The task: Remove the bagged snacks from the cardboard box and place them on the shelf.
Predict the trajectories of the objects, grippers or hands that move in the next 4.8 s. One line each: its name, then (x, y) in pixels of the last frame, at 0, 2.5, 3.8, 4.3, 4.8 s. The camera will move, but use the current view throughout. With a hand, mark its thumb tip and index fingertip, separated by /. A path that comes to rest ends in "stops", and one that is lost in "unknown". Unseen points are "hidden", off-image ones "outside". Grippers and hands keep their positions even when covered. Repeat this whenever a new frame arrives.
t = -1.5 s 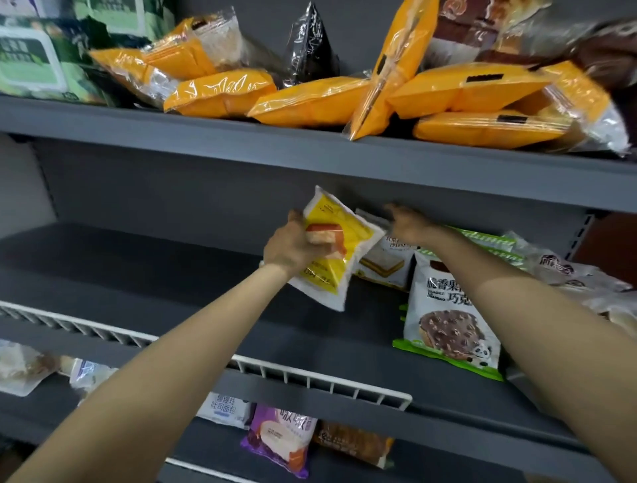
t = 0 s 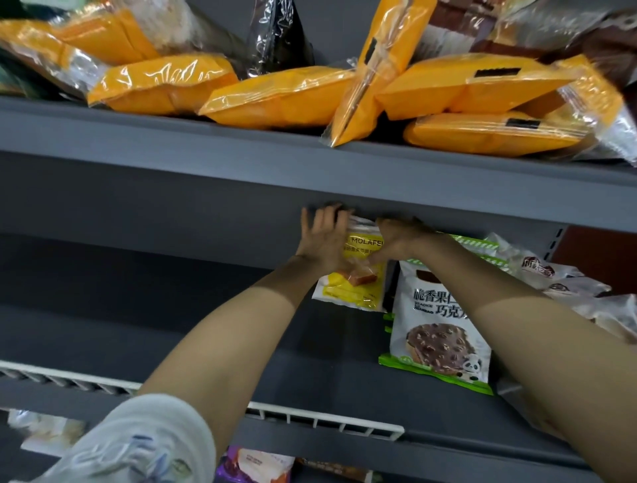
purple floral rice bread bag: hidden hidden hidden outside (141, 259)
white and blue Molafei bread bag: hidden hidden hidden outside (97, 241)

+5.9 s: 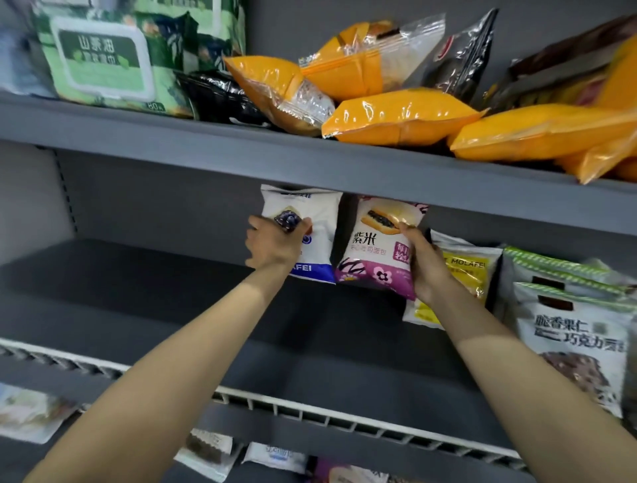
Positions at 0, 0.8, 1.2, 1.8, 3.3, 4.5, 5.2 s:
purple floral rice bread bag: (381, 246) (343, 253) (299, 238) (308, 249) (312, 264) hidden hidden
white and blue Molafei bread bag: (304, 232) (347, 237) (368, 240) (371, 260) (376, 267) hidden hidden
left hand: (309, 218)/(264, 222) (353, 235)/(342, 236) (310, 232)/(283, 219) (316, 245)/(294, 235) (310, 264)/(288, 235) unknown
right hand: (393, 227)/(387, 235) (355, 229)/(347, 233) (369, 223)/(377, 205) (388, 264)/(391, 207) (342, 295)/(344, 255) unknown

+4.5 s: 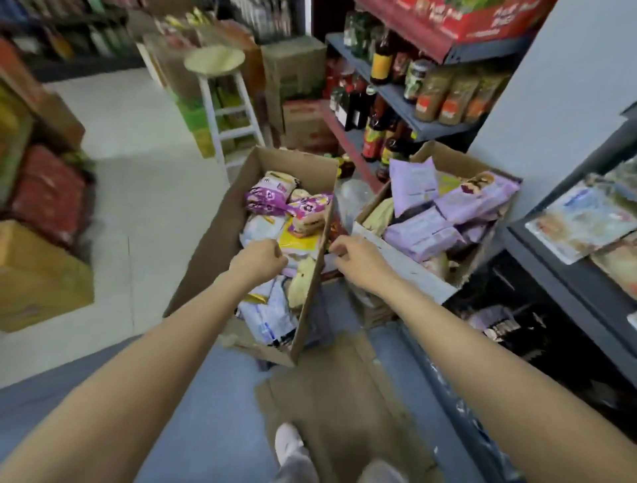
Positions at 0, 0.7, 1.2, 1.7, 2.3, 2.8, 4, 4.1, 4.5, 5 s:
cream mousse bread bag: (301, 282) (293, 296) (286, 275) (324, 213) outside hidden outside outside outside outside
white and yellow toast bag: hidden (246, 267) (240, 255) (225, 176) hidden hidden hidden hidden hidden hidden
left hand: (282, 257)/(277, 262) (258, 301)/(265, 282) (238, 246)/(238, 249) (267, 145)/(255, 156) unknown
right hand: (334, 260)/(330, 255) (288, 286)/(290, 269) (297, 246)/(295, 236) (345, 183)/(344, 174) unknown

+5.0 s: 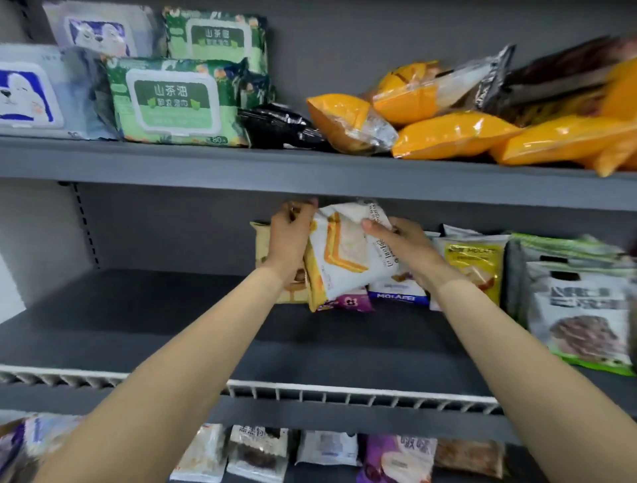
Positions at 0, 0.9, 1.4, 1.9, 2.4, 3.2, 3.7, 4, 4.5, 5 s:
white and yellow toast bag: (348, 252) (484, 287) stops
white blueberry toast bag: hidden hidden hidden hidden hidden hidden hidden hidden outside (349, 367)
white blueberry toast bag: outside outside outside outside outside outside outside outside (105, 364) (305, 283)
left hand: (314, 202)/(315, 213) (460, 299)/(443, 290) (312, 313)/(311, 307) unknown
right hand: (360, 222)/(359, 230) (482, 261)/(467, 235) (342, 300)/(323, 290) outside unknown

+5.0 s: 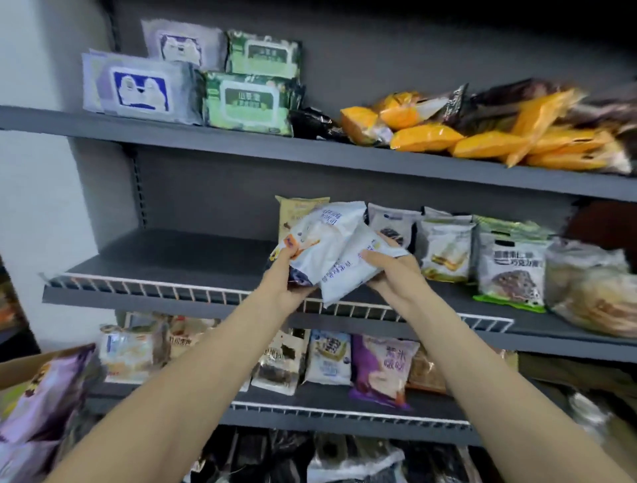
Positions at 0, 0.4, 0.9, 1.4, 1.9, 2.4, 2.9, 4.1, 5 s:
white blueberry toast bag: (358, 264) (387, 226) (413, 225) (406, 217) (395, 243) (401, 248) (401, 248) hidden hidden
white blueberry toast bag: (320, 237) (341, 207) (376, 212) (349, 209) (360, 220) (388, 217) (389, 246) hidden hidden
left hand: (304, 245)/(316, 246) (323, 207)/(337, 213) (364, 201)/(375, 208) (339, 199)/(347, 205) (351, 202)/(347, 211) (375, 214)/(359, 199) (382, 253)/(370, 232) outside outside
right hand: (360, 254)/(363, 234) (401, 222)/(401, 219) (404, 197)/(404, 189) (396, 210)/(396, 188) (394, 228)/(390, 206) (401, 206)/(402, 192) (396, 235)/(392, 211) outside outside

